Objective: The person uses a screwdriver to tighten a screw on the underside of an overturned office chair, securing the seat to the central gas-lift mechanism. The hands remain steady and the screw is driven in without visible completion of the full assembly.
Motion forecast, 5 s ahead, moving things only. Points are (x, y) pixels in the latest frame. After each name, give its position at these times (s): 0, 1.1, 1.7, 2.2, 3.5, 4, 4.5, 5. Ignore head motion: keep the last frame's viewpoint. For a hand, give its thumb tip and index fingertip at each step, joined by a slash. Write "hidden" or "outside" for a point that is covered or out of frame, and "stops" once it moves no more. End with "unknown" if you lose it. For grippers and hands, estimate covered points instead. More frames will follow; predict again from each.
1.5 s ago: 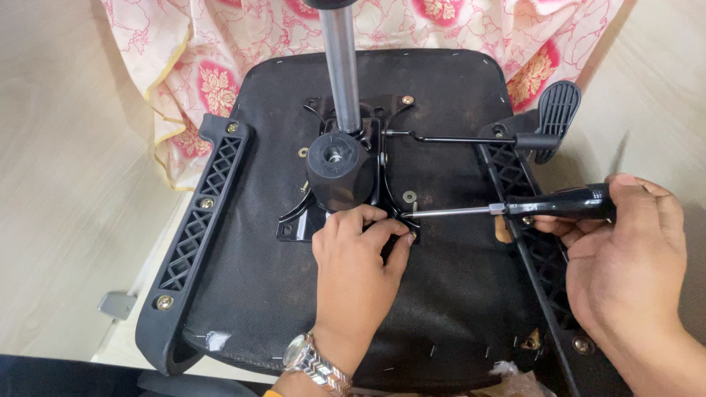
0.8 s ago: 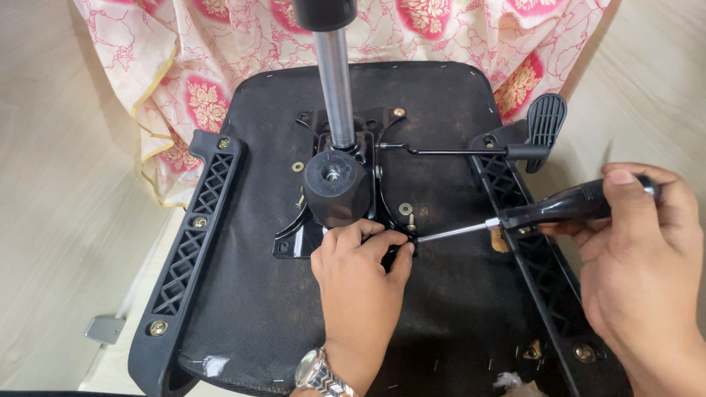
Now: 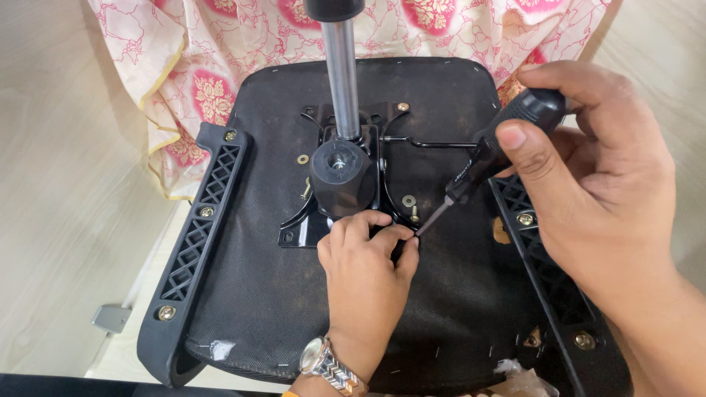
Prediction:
black-handled screwdriver: (488, 159) (483, 153) (476, 154) (468, 161) (465, 175) (462, 172) (458, 175) (450, 172)
right hand: (504, 128)/(534, 74) (473, 153)/(521, 73) (463, 169)/(495, 70) (445, 174)/(485, 79) (452, 198)/(469, 108) (453, 186)/(469, 99) (455, 194)/(469, 119) (432, 184)/(445, 117)

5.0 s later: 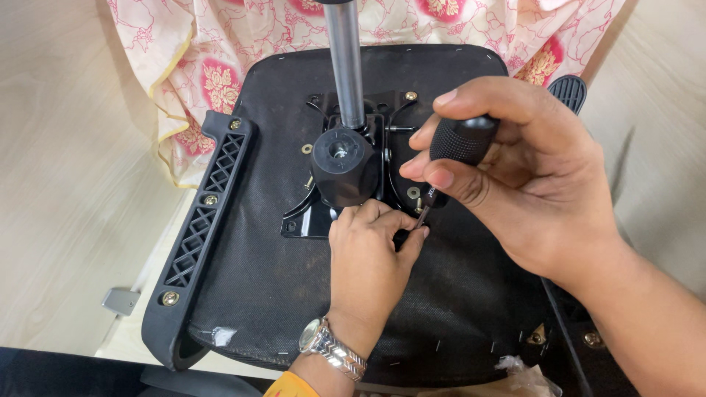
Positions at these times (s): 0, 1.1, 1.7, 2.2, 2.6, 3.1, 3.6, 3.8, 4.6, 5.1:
black-handled screwdriver: (452, 158) (459, 161) (459, 161) (457, 168) (470, 161) (479, 160) (477, 164) (484, 159) (482, 170) (484, 175)
right hand: (434, 171)/(447, 101) (447, 168)/(454, 111) (458, 184)/(452, 103) (458, 191)/(455, 106) (488, 161)/(471, 93) (484, 170)/(493, 97) (494, 173)/(497, 97) (481, 176)/(504, 98) (501, 175)/(506, 107) (499, 175)/(512, 117)

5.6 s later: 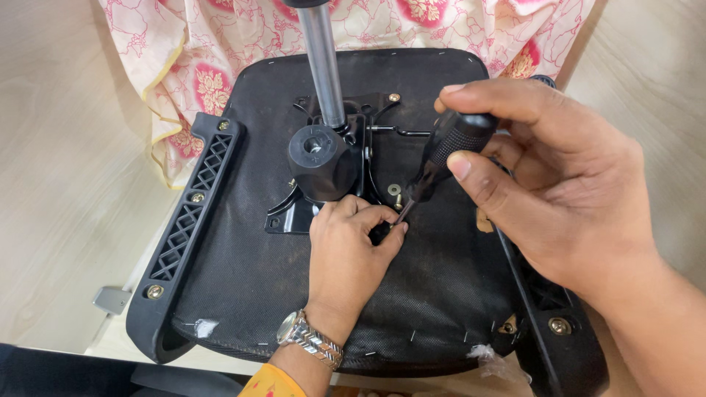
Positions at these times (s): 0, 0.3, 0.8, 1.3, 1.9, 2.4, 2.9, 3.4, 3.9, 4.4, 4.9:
black-handled screwdriver: (441, 161) (449, 159) (458, 171) (470, 171) (460, 179) (463, 176) (472, 176) (476, 173) (472, 164) (473, 169) (470, 174)
right hand: (460, 165)/(457, 96) (449, 179)/(464, 101) (479, 156)/(483, 122) (511, 167)/(493, 141) (471, 167)/(480, 130) (478, 174)/(486, 131) (490, 167)/(494, 130) (488, 153)/(497, 119) (485, 160)/(508, 101) (501, 159)/(503, 111) (482, 166)/(502, 118)

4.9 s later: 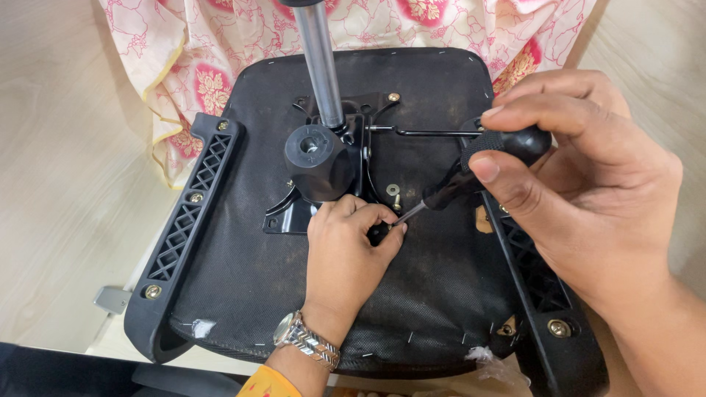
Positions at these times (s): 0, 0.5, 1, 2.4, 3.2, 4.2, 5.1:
black-handled screwdriver: (466, 174) (470, 179) (469, 179) (454, 177) (463, 192) (471, 188) (469, 185)
right hand: (477, 166)/(497, 119) (490, 176)/(491, 128) (492, 181)/(486, 131) (461, 198)/(468, 124) (488, 192)/(479, 153) (495, 188)/(487, 131) (470, 201)/(503, 115)

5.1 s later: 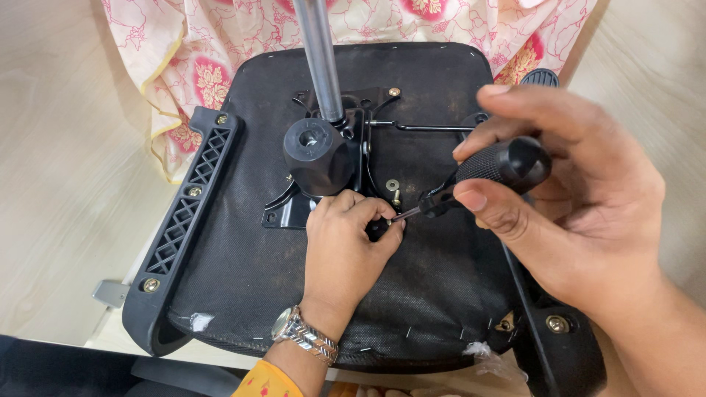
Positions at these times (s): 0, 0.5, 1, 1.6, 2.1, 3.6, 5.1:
black-handled screwdriver: (469, 180) (463, 173) (464, 174) (461, 171) (471, 171) (462, 164) (464, 180)
right hand: (470, 196)/(504, 108) (473, 190)/(510, 119) (482, 180)/(491, 122) (466, 185)/(482, 118) (491, 178)/(488, 112) (482, 170)/(489, 98) (464, 197)/(469, 138)

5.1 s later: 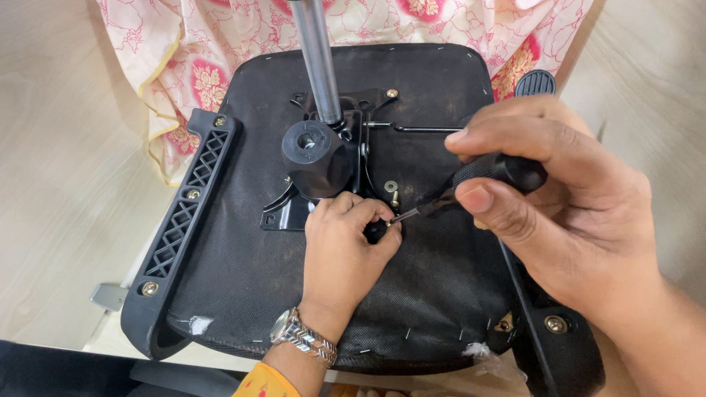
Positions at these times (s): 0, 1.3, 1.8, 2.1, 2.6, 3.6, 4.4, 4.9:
black-handled screwdriver: (463, 183) (471, 190) (472, 189) (477, 186) (480, 182) (481, 189) (479, 180) (480, 183)
right hand: (463, 201)/(468, 142) (482, 191)/(490, 155) (483, 187)/(487, 147) (482, 191)/(503, 132) (503, 175)/(513, 129) (496, 177)/(501, 139) (493, 182)/(508, 130) (496, 183)/(502, 126)

